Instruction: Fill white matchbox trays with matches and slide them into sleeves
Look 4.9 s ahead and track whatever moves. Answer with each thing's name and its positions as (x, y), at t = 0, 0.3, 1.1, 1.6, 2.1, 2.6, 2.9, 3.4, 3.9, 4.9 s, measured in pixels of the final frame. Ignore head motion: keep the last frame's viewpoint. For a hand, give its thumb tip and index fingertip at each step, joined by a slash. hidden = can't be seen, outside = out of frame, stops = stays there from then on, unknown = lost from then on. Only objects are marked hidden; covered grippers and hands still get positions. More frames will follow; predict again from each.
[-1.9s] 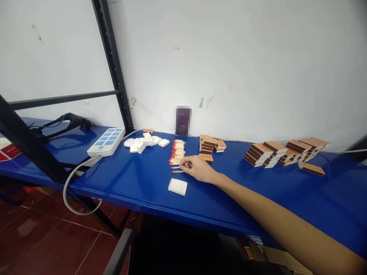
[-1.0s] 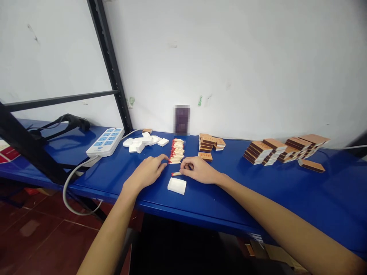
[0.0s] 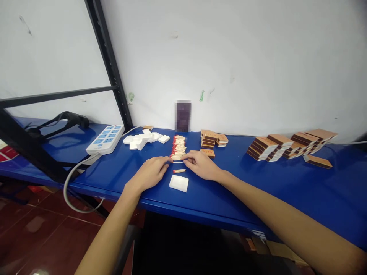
right hand: (186, 161)/(181, 163) (185, 162)/(181, 164) (184, 163)/(183, 166) (185, 164)/(183, 168) (182, 169)/(184, 169) (182, 169)/(184, 169) (182, 168)/(184, 169) (184, 167)/(184, 171) (184, 162)/(179, 162) (184, 163)/(179, 164)

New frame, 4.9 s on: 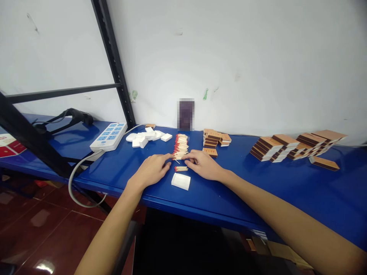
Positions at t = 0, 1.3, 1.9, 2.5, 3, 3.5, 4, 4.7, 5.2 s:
left hand: (171, 162)/(175, 158) (171, 161)/(171, 163) (165, 158)/(168, 159) (166, 161)/(171, 167) (170, 163)/(172, 165) (165, 161)/(166, 163) (171, 162)/(172, 165) (172, 161)/(174, 160) (172, 163)/(176, 165)

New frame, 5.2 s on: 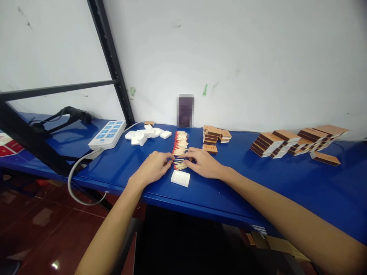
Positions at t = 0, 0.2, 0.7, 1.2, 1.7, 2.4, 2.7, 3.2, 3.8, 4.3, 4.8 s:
small bunch of red-tipped matches: (180, 166) (180, 166) (180, 164) (179, 162) (179, 162) (179, 163) (179, 162) (178, 162) (178, 162) (178, 161) (181, 173)
left hand: (171, 161)/(176, 163) (171, 161)/(176, 164) (174, 162)/(176, 167) (180, 164)/(179, 164) (178, 163)/(178, 164) (178, 163)/(177, 164) (177, 162)/(175, 165) (177, 162)/(177, 165) (174, 161)/(175, 166) (172, 162)/(175, 166) (176, 172)/(176, 179)
right hand: (186, 161)/(178, 158) (187, 161)/(177, 157) (182, 166)/(178, 162) (181, 163)/(179, 164) (181, 163)/(180, 164) (180, 162)/(183, 165) (181, 162)/(182, 165) (180, 163)/(183, 165) (179, 162)/(182, 165) (180, 161)/(183, 165) (185, 178)/(188, 180)

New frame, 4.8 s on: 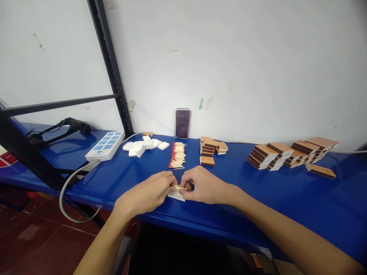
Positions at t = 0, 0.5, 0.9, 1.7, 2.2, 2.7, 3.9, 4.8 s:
left hand: (173, 186)/(173, 194) (176, 189)/(177, 193) (179, 189)/(178, 196) (176, 189)/(177, 193) (179, 194)/(176, 192) (179, 195)/(178, 192) (169, 173)/(174, 168) (170, 174)/(174, 169)
right hand: (183, 192)/(186, 195) (182, 193)/(190, 197) (178, 193)/(184, 197) (187, 190)/(185, 192) (186, 188)/(185, 193) (186, 191)/(184, 194) (187, 171)/(181, 169) (186, 172)/(183, 174)

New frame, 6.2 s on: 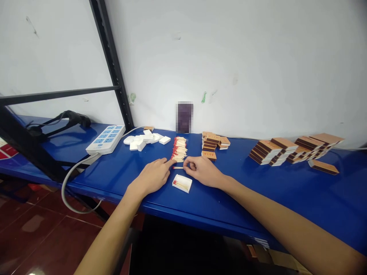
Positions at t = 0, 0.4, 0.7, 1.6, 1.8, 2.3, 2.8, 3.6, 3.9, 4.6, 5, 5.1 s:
left hand: (168, 169)/(176, 162) (172, 170)/(179, 166) (173, 170)/(179, 168) stops

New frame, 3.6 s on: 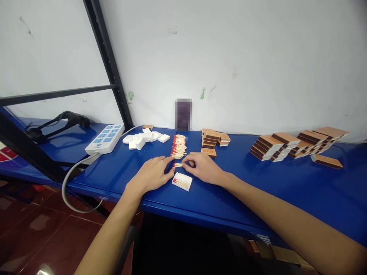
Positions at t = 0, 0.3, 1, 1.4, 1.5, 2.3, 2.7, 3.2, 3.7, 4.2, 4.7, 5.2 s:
left hand: (176, 168)/(175, 158) (176, 168)/(175, 160) (176, 169)/(175, 158) (175, 169)/(175, 159) (175, 169)/(176, 160) (174, 169)/(179, 167) (168, 165)/(174, 160) (170, 166)/(178, 161) (172, 168)/(178, 164) (170, 167)/(179, 166) (169, 164)/(176, 163) (172, 164)/(176, 165)

